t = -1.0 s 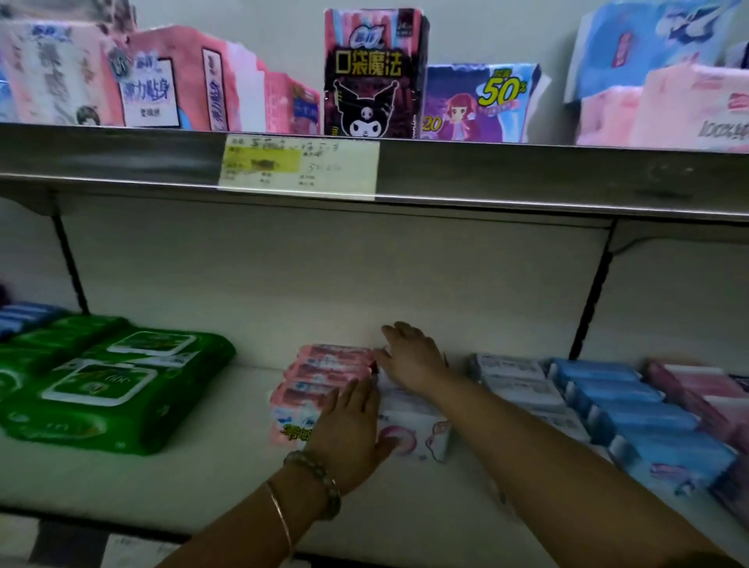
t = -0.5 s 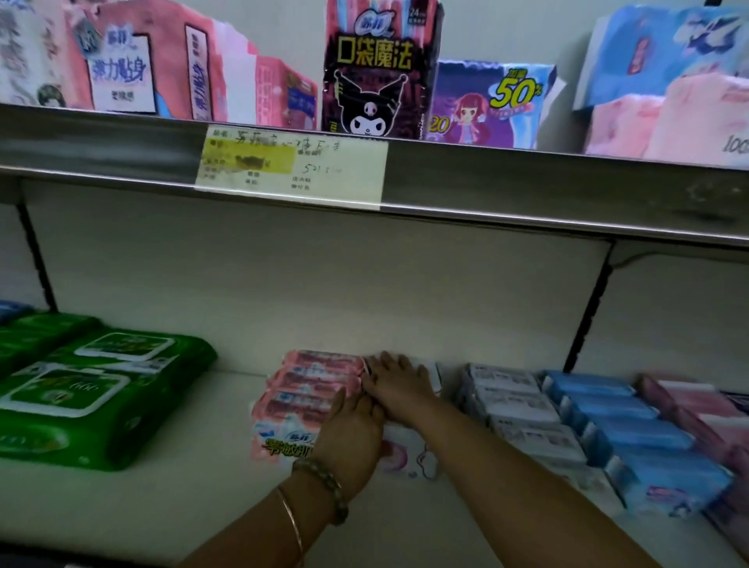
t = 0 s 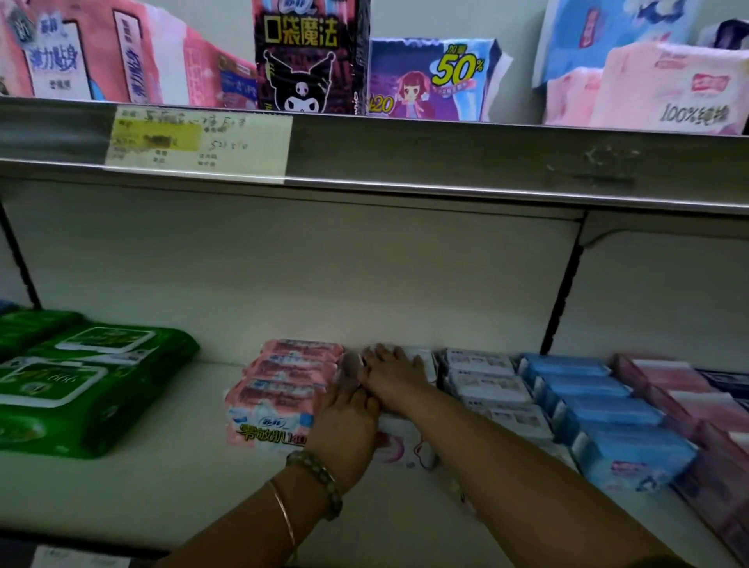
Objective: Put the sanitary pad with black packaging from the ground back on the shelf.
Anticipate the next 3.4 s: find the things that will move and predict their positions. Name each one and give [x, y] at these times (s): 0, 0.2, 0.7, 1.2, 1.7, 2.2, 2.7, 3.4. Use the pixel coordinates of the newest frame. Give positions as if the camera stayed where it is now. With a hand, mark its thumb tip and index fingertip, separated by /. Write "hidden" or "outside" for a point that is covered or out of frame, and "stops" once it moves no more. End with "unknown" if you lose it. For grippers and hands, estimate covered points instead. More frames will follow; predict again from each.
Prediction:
row of white sanitary pad packs: [400, 412] [402, 415] [402, 410] [401, 392] stops
row of pink sanitary pad packs: [284, 394] [284, 394] [284, 394] [285, 387] [305, 398] [315, 399] [326, 401] [322, 396]
left hand: [380, 479]/[365, 428] [387, 418]/[382, 383] [381, 410]/[374, 377] [328, 417]/[308, 361] [273, 424]/[257, 362] [282, 422]/[274, 369] [299, 423]/[286, 373] [294, 418]/[286, 394]
right hand: [360, 364]/[364, 344] [361, 364]/[365, 346] [358, 358]/[364, 342] [304, 338]/[317, 321] [259, 369]/[269, 344] [272, 370]/[280, 348] [285, 369]/[291, 347] [281, 373]/[288, 370]

